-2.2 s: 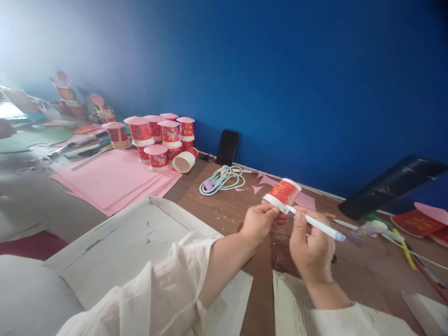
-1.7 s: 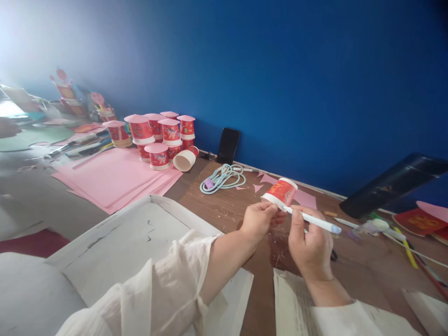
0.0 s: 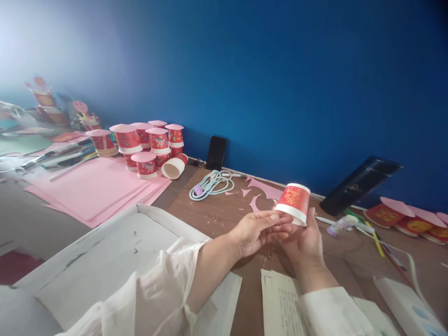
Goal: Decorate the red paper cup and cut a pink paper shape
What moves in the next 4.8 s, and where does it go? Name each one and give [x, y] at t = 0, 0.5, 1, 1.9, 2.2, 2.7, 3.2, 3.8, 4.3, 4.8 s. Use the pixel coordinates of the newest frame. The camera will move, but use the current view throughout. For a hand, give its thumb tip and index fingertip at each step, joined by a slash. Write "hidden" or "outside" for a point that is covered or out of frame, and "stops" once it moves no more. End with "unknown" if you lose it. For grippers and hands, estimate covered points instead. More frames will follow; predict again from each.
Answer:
red paper cup: [293, 203] [294, 205] [287, 198] [244, 184] [244, 189] [242, 189] [242, 188] [275, 190] [281, 204] [287, 216]
white marker pen: [322, 219] [322, 220] [321, 220] [335, 223] [385, 236] [356, 230] [339, 227] [310, 224] [308, 220] [307, 225]
left hand: [281, 216]/[288, 215] [274, 213]/[285, 217] [273, 211]/[280, 213] [238, 196]/[240, 194] [240, 200]/[239, 197] [243, 204]/[240, 197] [245, 201]/[240, 197] [263, 203]/[265, 200] [266, 217]/[268, 217] [287, 231]/[287, 228]
right hand: [314, 205]/[284, 202] [312, 207]/[284, 202] [310, 205]/[283, 199] [320, 211]/[329, 202] [365, 222]/[378, 210] [339, 218]/[343, 207] [325, 216]/[325, 206] [297, 211]/[301, 203] [300, 210]/[299, 203] [293, 208]/[291, 208]

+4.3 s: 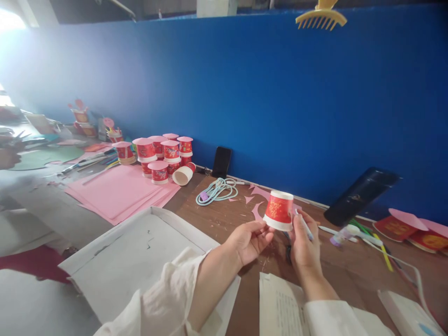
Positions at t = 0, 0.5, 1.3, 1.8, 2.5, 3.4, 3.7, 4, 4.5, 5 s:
red paper cup: [279, 210] [285, 221] [262, 203] [266, 205] [264, 206] [264, 206] [265, 205] [265, 205] [265, 207] [278, 210]
white marker pen: [305, 226] [304, 231] [296, 235] [292, 232] [293, 231] [295, 229] [293, 230] [299, 230] [298, 229] [314, 233]
left hand: [265, 221]/[266, 221] [283, 234]/[284, 232] [264, 213]/[264, 216] [268, 215]/[269, 219] [268, 215]/[268, 219] [266, 214]/[266, 218] [265, 215]/[265, 219] [262, 216]/[264, 218] [260, 217]/[261, 217] [263, 218]/[264, 219]
right hand: [296, 216]/[298, 210] [290, 214]/[290, 214] [279, 228]/[279, 216] [276, 225]/[273, 218] [276, 224]/[272, 218] [278, 223]/[274, 219] [278, 223]/[274, 219] [280, 223]/[277, 219] [280, 223]/[278, 219] [305, 215]/[297, 213]

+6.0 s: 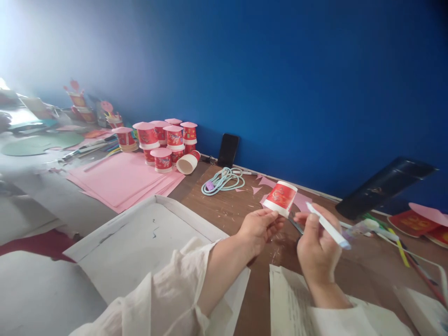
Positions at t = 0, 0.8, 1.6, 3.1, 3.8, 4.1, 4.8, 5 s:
white marker pen: [328, 227] [311, 224] [309, 224] [314, 224] [315, 224] [314, 224] [323, 225] [328, 231]
left hand: [280, 211]/[281, 213] [284, 209]/[283, 214] [281, 213]/[282, 219] [283, 209]/[281, 213] [279, 207]/[279, 211] [275, 206]/[276, 210] [270, 206]/[273, 207] [268, 205]/[272, 207]
right hand: [310, 215]/[310, 205] [292, 217]/[286, 210] [291, 216]/[286, 211] [293, 217]/[290, 211] [294, 217]/[290, 211] [294, 217]/[289, 212] [303, 215]/[299, 211] [313, 210]/[310, 210]

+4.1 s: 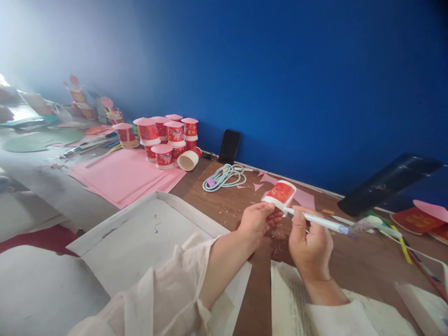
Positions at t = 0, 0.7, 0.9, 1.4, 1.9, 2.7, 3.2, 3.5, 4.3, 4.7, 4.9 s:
red paper cup: [279, 195] [281, 194] [285, 192] [293, 197] [282, 192] stops
white marker pen: [317, 220] [326, 222] [331, 228] [317, 224] [332, 225] [312, 219] [317, 219] stops
right hand: [296, 213]/[292, 209] [306, 212]/[302, 207] [316, 206]/[313, 206] [301, 203]/[294, 203] [315, 210]/[314, 201] [294, 212]/[289, 205] [296, 213]/[291, 207] [295, 212]/[289, 207] [300, 212]/[295, 204] [297, 212]/[292, 205] [295, 212]/[289, 205]

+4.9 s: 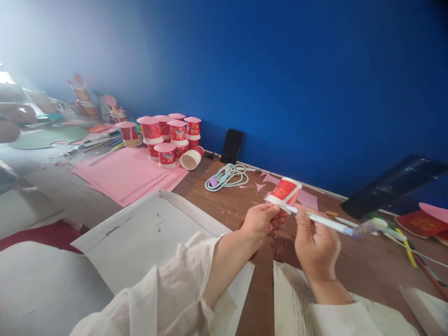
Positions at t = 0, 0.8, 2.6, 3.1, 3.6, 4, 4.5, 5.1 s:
red paper cup: [285, 193] [276, 191] [266, 195] [265, 195] stops
white marker pen: [322, 220] [307, 221] hidden hidden [370, 253] [337, 232] [333, 227] [325, 238]
small purple marker cap: hidden hidden [311, 221] [311, 221] [311, 221] [305, 220] [296, 218] [287, 217]
left hand: [283, 204]/[285, 207] [274, 205]/[278, 204] [273, 209]/[268, 201] unknown

